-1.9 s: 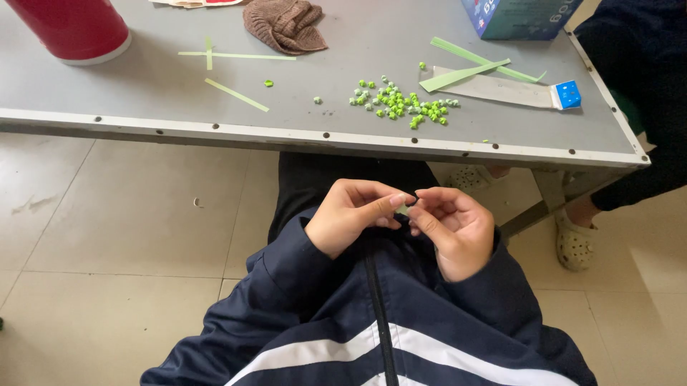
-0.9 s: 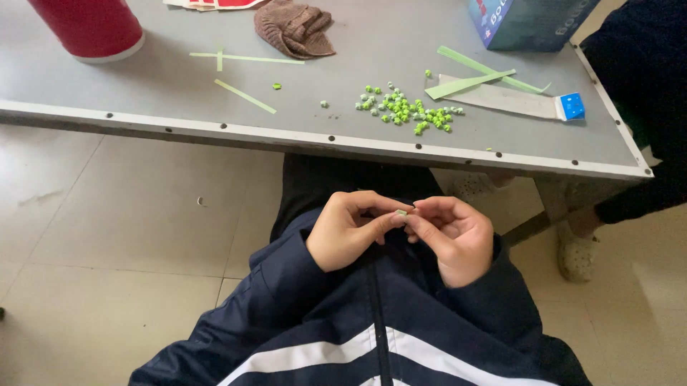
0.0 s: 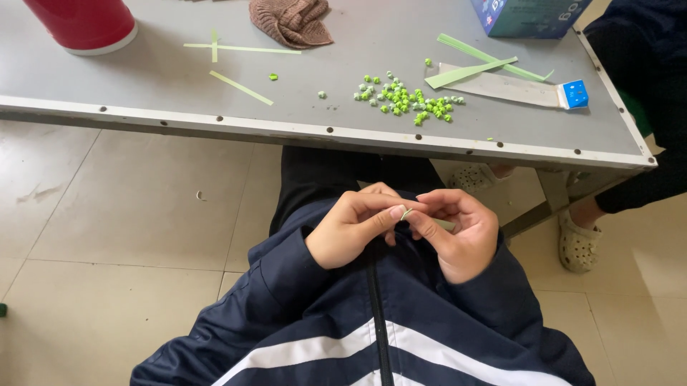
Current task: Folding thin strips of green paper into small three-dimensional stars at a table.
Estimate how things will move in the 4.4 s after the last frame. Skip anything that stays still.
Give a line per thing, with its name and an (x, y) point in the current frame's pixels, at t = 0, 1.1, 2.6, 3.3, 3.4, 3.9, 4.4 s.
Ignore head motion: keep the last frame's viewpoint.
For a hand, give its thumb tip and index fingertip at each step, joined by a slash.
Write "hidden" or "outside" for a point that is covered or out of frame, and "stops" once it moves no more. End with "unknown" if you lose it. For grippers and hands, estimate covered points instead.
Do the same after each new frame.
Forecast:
left hand: (402, 209)/(420, 204) (401, 200)/(404, 194) (403, 207)/(415, 205) (398, 193)/(404, 189) (399, 193)/(404, 188) (408, 206)/(415, 198) (401, 205)/(403, 194)

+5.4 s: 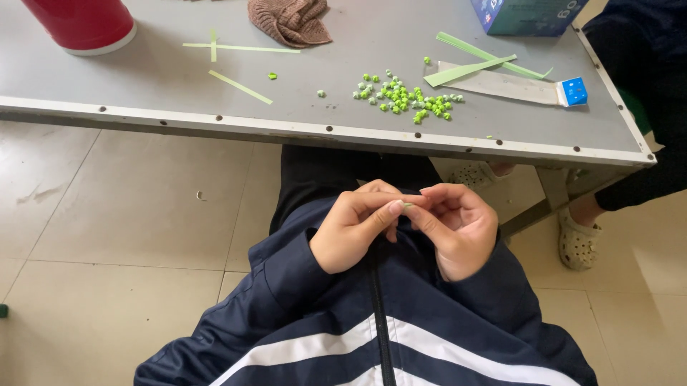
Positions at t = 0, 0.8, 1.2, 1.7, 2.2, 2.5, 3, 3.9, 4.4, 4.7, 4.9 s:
pale green folded paper star: (406, 205) (407, 206) (400, 212) (402, 211) (401, 213) (398, 221) (399, 213) (407, 211) stops
left hand: (400, 204)/(418, 195) (400, 206)/(399, 199) (394, 214)/(391, 209) (395, 211)/(394, 208) (395, 212)/(393, 195) (392, 218)/(389, 199) (397, 215)/(392, 197) (396, 206)/(396, 203) stops
right hand: (408, 208)/(425, 192) (399, 214)/(409, 199) (397, 219)/(404, 205) (397, 217)/(404, 205) (395, 219)/(406, 206) (391, 225)/(400, 212) (393, 218)/(402, 207) (399, 215)/(410, 202) stops

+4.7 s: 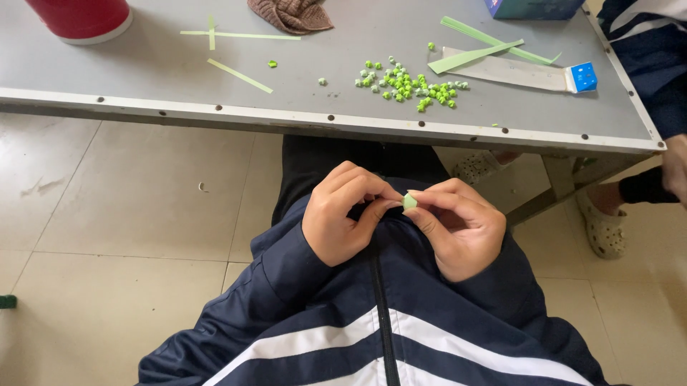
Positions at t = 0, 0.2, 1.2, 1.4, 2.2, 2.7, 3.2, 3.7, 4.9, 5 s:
pale green folded paper star: (409, 202) (410, 202) (417, 208) (422, 212) (421, 206) (417, 217) (416, 218) stops
left hand: (399, 195)/(397, 195) (399, 195)/(397, 196) (402, 195)/(399, 203) (408, 200)/(404, 205) (415, 202)/(414, 199) (408, 210)/(407, 211) (405, 211)/(403, 214) (411, 220)/(406, 220) stops
right hand: (401, 205)/(411, 193) (402, 205)/(410, 193) (413, 221)/(419, 200) (418, 227)/(426, 203) (413, 220)/(419, 198) (407, 227)/(413, 209) (405, 228)/(412, 212) (418, 233)/(412, 212) (413, 234)/(417, 217) (414, 235)/(417, 217)

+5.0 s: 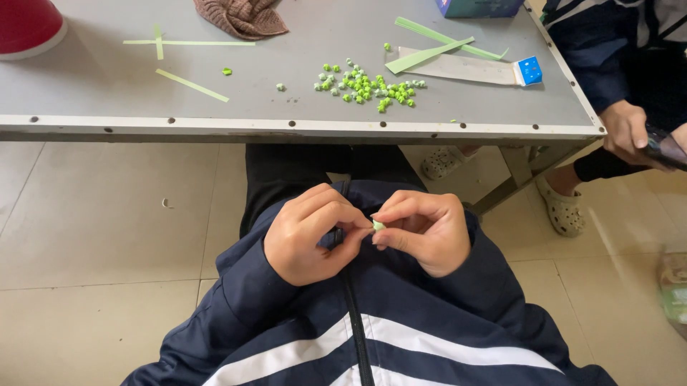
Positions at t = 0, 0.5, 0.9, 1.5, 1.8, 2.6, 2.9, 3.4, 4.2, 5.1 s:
pale green folded paper star: (378, 225) (382, 227) (380, 229) (378, 219) (373, 185) hidden hidden hidden hidden hidden
bundle of green paper strips: (428, 55) (428, 55) (428, 55) (428, 55) (428, 55) (428, 55) (428, 55) (483, 40) (451, 53) (449, 39)
left hand: (368, 222)/(366, 226) (370, 227)/(370, 227) (370, 226)/(368, 229) (368, 222)/(366, 221) (367, 184)/(369, 187) (371, 66)/(365, 65) (413, 38)/(403, 30) (463, 33)/(468, 33) (444, 45)/(438, 36) (452, 14)/(451, 16)
right hand: (376, 238)/(377, 220) (381, 239)/(382, 219) (375, 243)/(381, 224) (368, 231)/(378, 216) (367, 193)/(369, 184) (447, 61)/(451, 44) (469, 45)/(475, 27) (492, 30)/(499, 17) (473, 51)/(484, 29) (468, 22)/(462, 25)

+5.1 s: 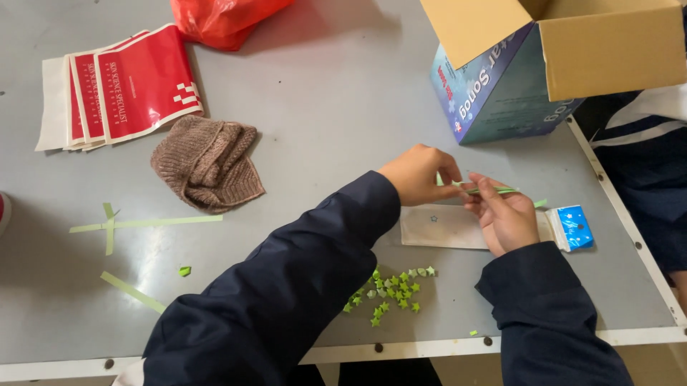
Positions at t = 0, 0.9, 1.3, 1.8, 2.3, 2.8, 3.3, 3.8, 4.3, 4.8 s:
bundle of green paper strips: (456, 190) (452, 200) (451, 200) (446, 215) (443, 221) (443, 215) (445, 218) (428, 200) (425, 206) (440, 200)
left hand: (457, 190)/(456, 184) (467, 188)/(472, 182) (472, 190)/(477, 184) (468, 175)/(469, 172) (475, 186)/(481, 182) (479, 192)/(483, 186) (473, 189)/(482, 179) (474, 184)/(471, 175) (440, 188)/(443, 185) (459, 183)/(457, 182)
right hand: (480, 181)/(472, 176) (480, 185)/(476, 174) (478, 185)/(475, 175) (488, 185)/(491, 180) (487, 182)/(492, 179) (486, 184)/(488, 180) (486, 185)/(486, 182) (479, 191)/(480, 186) (475, 198)/(476, 190) (464, 192)/(474, 197)

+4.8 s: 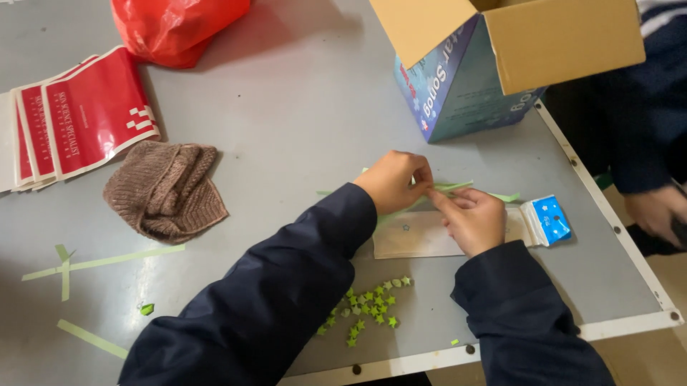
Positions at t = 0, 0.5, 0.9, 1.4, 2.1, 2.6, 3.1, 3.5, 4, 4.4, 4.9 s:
bundle of green paper strips: (408, 206) (407, 207) (411, 230) (366, 238) stops
single green paper strip: hidden (354, 163) (309, 137) (372, 170) (304, 293) (332, 278) (351, 268) (352, 265) (332, 261) (321, 253) (371, 256)
single green paper strip: hidden hidden hidden hidden hidden hidden hidden hidden (342, 295) (344, 271) (334, 274)
left hand: (427, 185)/(425, 184) (432, 169)/(430, 169) (377, 123)/(378, 123) (356, 189)/(351, 168) (341, 268)/(335, 278) (345, 225)/(347, 241) (351, 217)/(355, 219) (347, 221)/(354, 224) (340, 212)/(343, 227) (328, 203)/(329, 213) (323, 221)/(341, 208)
right hand: (433, 194)/(446, 197) (443, 184)/(445, 198) (453, 191)/(450, 197) (477, 194)/(527, 163) (353, 260)/(348, 253) (357, 220)/(357, 224) (359, 206)/(354, 201) (352, 210)/(347, 214) (366, 209)/(360, 210) (357, 204)/(354, 192) (365, 205)/(361, 210)

